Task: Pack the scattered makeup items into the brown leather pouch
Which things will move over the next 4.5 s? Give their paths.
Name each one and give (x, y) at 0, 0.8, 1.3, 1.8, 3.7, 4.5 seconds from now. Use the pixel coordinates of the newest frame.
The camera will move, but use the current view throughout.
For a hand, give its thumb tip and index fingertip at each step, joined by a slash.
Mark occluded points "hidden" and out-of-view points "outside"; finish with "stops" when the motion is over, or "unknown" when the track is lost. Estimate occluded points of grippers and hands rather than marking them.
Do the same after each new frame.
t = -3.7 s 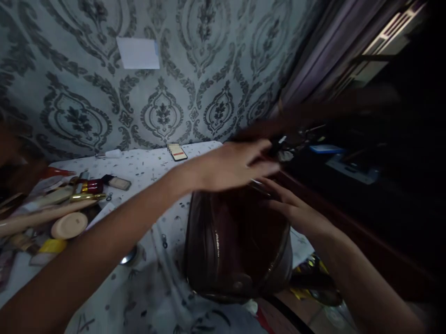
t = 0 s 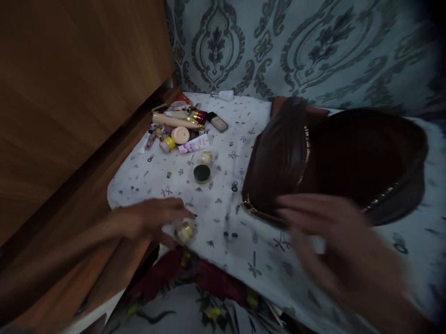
brown leather pouch: (334, 167) (334, 167) (334, 167) (335, 175) stops
small gold-lidded jar: (185, 231) (180, 159) stops
round black-lidded jar: (202, 173) (190, 156) stops
large beige cosmetic tube: (178, 122) (178, 122) (178, 122) (178, 122) (169, 109) (176, 113)
left hand: (176, 237)/(193, 220) (179, 162)/(184, 150) (186, 162)/(188, 147) (293, 153)/(320, 163) (178, 128)/(189, 122) (168, 114)/(173, 130)
right hand: (265, 233)/(251, 215) (195, 166)/(188, 149) (336, 200)/(374, 163) (404, 184)/(442, 146) (215, 196)/(204, 186) (211, 174)/(205, 177)

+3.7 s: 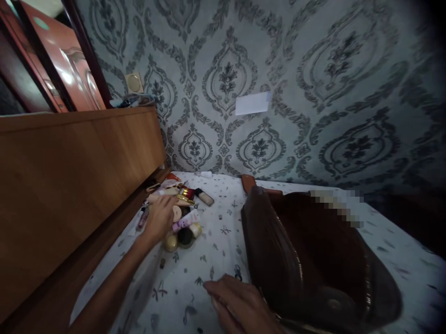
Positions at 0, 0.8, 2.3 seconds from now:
large beige cosmetic tube: (164, 193) (170, 197) (198, 245)
left hand: (171, 209)/(180, 204) (164, 201)/(166, 211) (164, 189)/(162, 184)
right hand: (218, 298)/(203, 283) (208, 263)/(201, 264) (217, 257)/(207, 248)

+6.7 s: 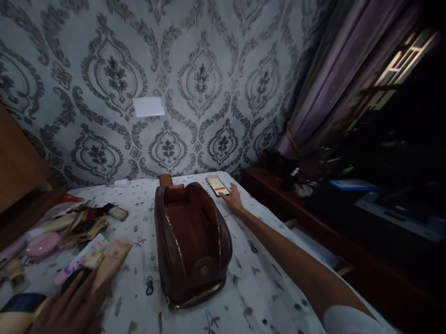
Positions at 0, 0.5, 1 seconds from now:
left hand: (93, 314)/(105, 285) (95, 295)/(107, 265) (86, 304)/(90, 282)
right hand: (220, 190)/(228, 182) (226, 198)/(230, 190) (229, 207)/(232, 199)

